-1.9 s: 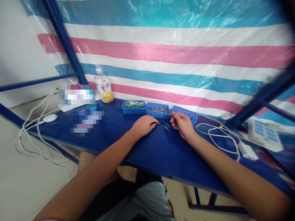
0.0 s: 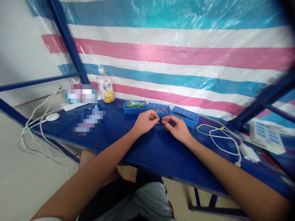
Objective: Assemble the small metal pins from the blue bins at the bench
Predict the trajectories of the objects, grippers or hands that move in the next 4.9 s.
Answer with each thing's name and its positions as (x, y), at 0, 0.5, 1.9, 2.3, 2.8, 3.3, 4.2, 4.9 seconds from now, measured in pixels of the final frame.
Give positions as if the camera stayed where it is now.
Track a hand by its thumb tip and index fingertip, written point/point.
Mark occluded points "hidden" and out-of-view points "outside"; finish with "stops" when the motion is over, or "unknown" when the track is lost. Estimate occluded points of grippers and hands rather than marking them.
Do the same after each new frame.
small metal pin: (159, 122) (161, 122) (166, 122) (162, 122) (158, 123) (158, 124) (162, 122) (162, 121)
left hand: (160, 120)/(158, 119) (160, 123)/(161, 118) (165, 123)/(165, 121) (164, 122)/(166, 121) (157, 124)/(159, 121) (157, 125)/(158, 124) (161, 124)/(163, 118) (161, 121)/(165, 120)
right hand: (163, 122)/(162, 120) (162, 123)/(162, 122) (163, 124)/(163, 127) (163, 123)/(161, 124) (175, 110)/(171, 115) (169, 114)/(166, 120) (163, 122)/(163, 120) (165, 123)/(164, 123)

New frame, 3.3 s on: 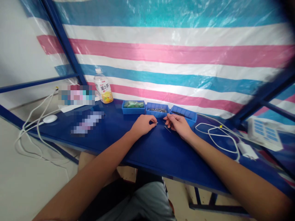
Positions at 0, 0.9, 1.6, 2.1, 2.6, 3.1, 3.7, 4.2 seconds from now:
small metal pin: (157, 123) (161, 122) stops
left hand: (156, 125)/(157, 123) (160, 124)/(162, 118) (159, 121)/(164, 119) (158, 123)/(159, 121) (160, 123)/(161, 117) (161, 121)/(162, 119) (158, 121)/(156, 119) (160, 123)/(158, 120)
right hand: (167, 114)/(164, 120) (162, 122)/(162, 120) stops

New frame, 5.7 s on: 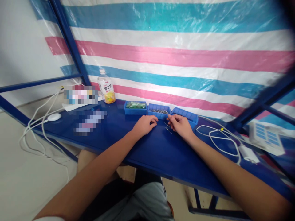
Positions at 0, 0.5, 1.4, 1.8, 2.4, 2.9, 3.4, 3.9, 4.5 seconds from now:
left hand: (156, 125)/(159, 122) (161, 122)/(161, 115) (159, 121)/(161, 116) (159, 126)/(162, 116) (162, 124)/(161, 108) (162, 123)/(165, 119) (159, 123)/(162, 113) (160, 122)/(162, 114) (163, 122)/(163, 120)
right hand: (168, 114)/(168, 122) (163, 124)/(162, 121) (163, 123)/(163, 122) (162, 124)/(162, 124) (165, 124)/(161, 117) (164, 123)/(163, 122) (163, 123)/(162, 121) (163, 124)/(162, 124) (163, 124)/(162, 125)

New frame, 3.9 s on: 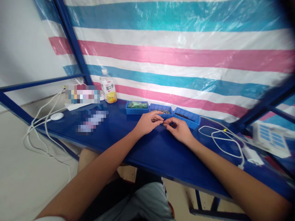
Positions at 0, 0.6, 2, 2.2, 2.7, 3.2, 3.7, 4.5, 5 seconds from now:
left hand: (162, 122)/(164, 114) (165, 123)/(165, 120) (160, 120)/(162, 119) (156, 120)/(160, 118) (157, 122)/(160, 119) (158, 121)/(160, 120) (158, 122)/(161, 120) (161, 121)/(165, 118) (162, 122)/(166, 115)
right hand: (165, 124)/(164, 124) (164, 124)/(163, 126) (179, 111)/(176, 115) (172, 118)/(172, 120) (168, 127)/(163, 127) (167, 124)/(160, 119) (167, 123)/(163, 121) (167, 123)/(166, 122) (169, 121)/(167, 116)

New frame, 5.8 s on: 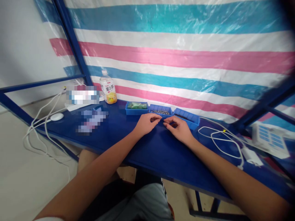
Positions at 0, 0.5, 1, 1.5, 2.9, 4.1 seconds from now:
small metal pin: (162, 122) (162, 123) (164, 122) (162, 127) (154, 137) (165, 120)
left hand: (159, 120)/(163, 119) (161, 123)/(160, 121) (162, 122)/(163, 114) (164, 125)/(165, 124) (159, 120)/(161, 120) (163, 122)/(166, 120)
right hand: (165, 124)/(164, 122) (164, 125)/(164, 121) (165, 125)/(165, 115) (165, 125)/(164, 122) (161, 136)/(155, 136) (166, 124)/(167, 123)

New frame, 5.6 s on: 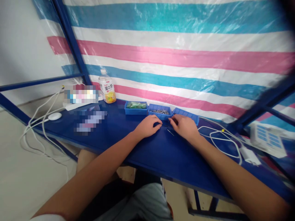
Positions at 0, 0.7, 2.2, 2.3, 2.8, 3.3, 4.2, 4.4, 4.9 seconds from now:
left hand: (161, 126)/(163, 126) (159, 125)/(162, 125) (165, 126)/(165, 114) (165, 127)/(165, 115) (163, 122)/(166, 120) (162, 122)/(164, 117) (161, 122)/(162, 119) (160, 122)/(162, 115) (159, 123)/(162, 122)
right hand: (169, 119)/(172, 122) (176, 130)/(172, 130) (166, 121)/(169, 110) (165, 121)/(169, 110) (165, 121)/(168, 113) (163, 124)/(164, 117) (165, 125)/(162, 122) (164, 124)/(162, 122) (162, 124)/(162, 121)

